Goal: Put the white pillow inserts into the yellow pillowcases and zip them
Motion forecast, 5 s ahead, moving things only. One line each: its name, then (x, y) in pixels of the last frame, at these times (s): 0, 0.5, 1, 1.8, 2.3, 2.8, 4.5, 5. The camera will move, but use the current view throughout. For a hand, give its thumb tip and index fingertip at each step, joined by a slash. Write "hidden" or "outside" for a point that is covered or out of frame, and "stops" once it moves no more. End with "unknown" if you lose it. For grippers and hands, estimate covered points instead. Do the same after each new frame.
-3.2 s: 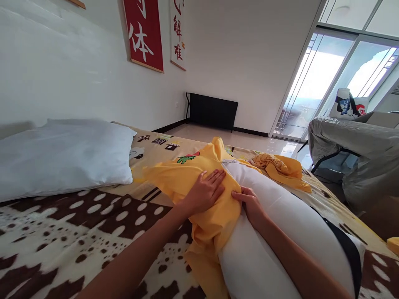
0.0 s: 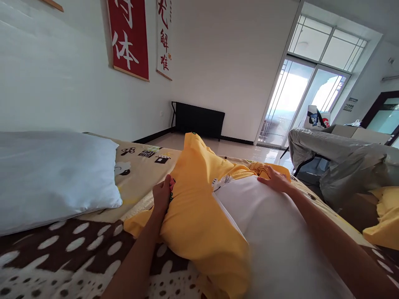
yellow printed pillowcase: (193, 203) (192, 186) (227, 185) (229, 203) (221, 218) (248, 203) (234, 209) (231, 215)
white pillow insert with black patch: (277, 237) (284, 220) (303, 210) (311, 217) (321, 225) (345, 234) (332, 225) (339, 226)
left hand: (172, 176)/(172, 187) (164, 174)/(162, 185) (180, 175)/(181, 179) (178, 177)/(178, 173) unknown
right hand: (258, 178)/(262, 172) (263, 157)/(270, 162) (294, 163)/(298, 164) (185, 167)/(187, 173) (192, 175)/(186, 181) (165, 227)/(173, 234) (211, 167)/(211, 178) (193, 188)/(202, 175)

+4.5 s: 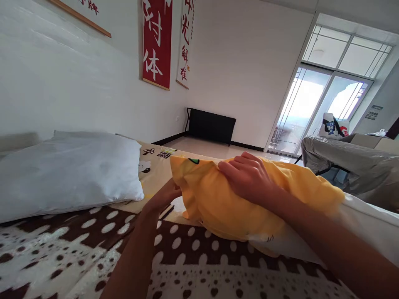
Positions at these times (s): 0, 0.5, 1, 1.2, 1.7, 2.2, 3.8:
yellow printed pillowcase: (246, 208) (245, 210) (243, 205) (242, 203) (244, 210) (240, 200) (264, 203)
white pillow insert with black patch: (343, 228) (347, 224) (341, 223) (337, 219) (341, 222) (314, 241) (333, 251)
right hand: (228, 167)/(227, 177) (213, 183)/(219, 173) (223, 166)/(229, 175) (234, 164)/(234, 171) (228, 171)/(231, 181) (234, 175)/(240, 175) (320, 172)/(326, 181)

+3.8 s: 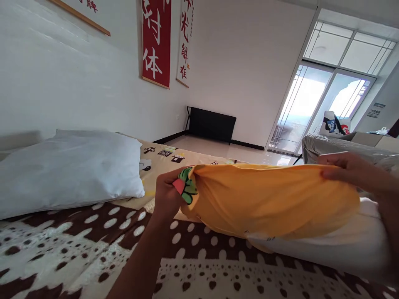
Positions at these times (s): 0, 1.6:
yellow printed pillowcase: (262, 199) (253, 187)
white pillow insert with black patch: (327, 245) (305, 229)
right hand: (316, 169)/(322, 178) (310, 211)/(305, 197)

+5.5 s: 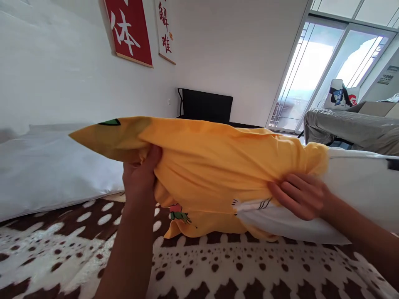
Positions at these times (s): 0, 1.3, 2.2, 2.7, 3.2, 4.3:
yellow printed pillowcase: (212, 170) (233, 181) (228, 186) (231, 180) (236, 176) (218, 159)
white pillow insert with black patch: (334, 191) (349, 200) (349, 211) (356, 207) (352, 210) (318, 197)
right hand: (274, 189)/(271, 191) (248, 141)/(253, 149) (309, 117)/(302, 128) (340, 152)/(327, 151) (348, 135)/(340, 126) (317, 145)/(313, 136)

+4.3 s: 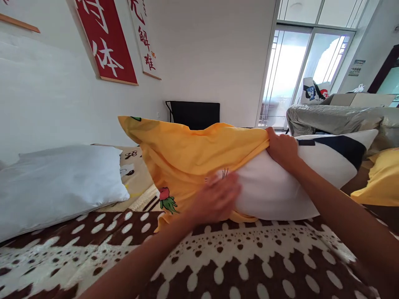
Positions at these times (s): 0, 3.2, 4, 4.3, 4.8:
yellow printed pillowcase: (193, 162) (220, 166) (226, 170) (224, 167) (223, 167)
white pillow insert with black patch: (277, 183) (217, 220) (216, 226) (215, 226) (218, 222)
left hand: (231, 201)/(240, 186) (187, 181)/(186, 187) (204, 179)/(206, 164) (213, 196)/(225, 185) (210, 189)/(212, 195)
right hand: (270, 140)/(269, 133) (243, 182)/(247, 188) (227, 198)/(227, 203) (226, 205)/(219, 208) (230, 203)/(218, 188)

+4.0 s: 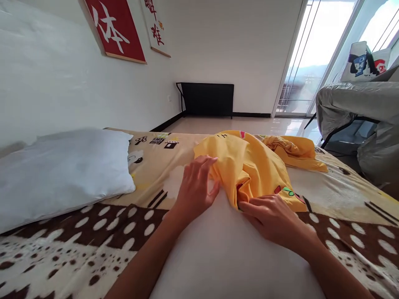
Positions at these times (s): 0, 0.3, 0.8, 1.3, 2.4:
white pillow insert with black patch: (234, 253) (233, 255) (238, 256) (246, 265) (246, 265)
left hand: (216, 181)/(220, 162) (228, 205)/(245, 191) (224, 197)/(228, 205) (218, 186)/(200, 195) (211, 232)/(197, 220)
right hand: (248, 212)/(248, 218) (248, 224)/(238, 225) (254, 224)/(238, 200) (265, 214)/(250, 190) (268, 209)/(256, 198)

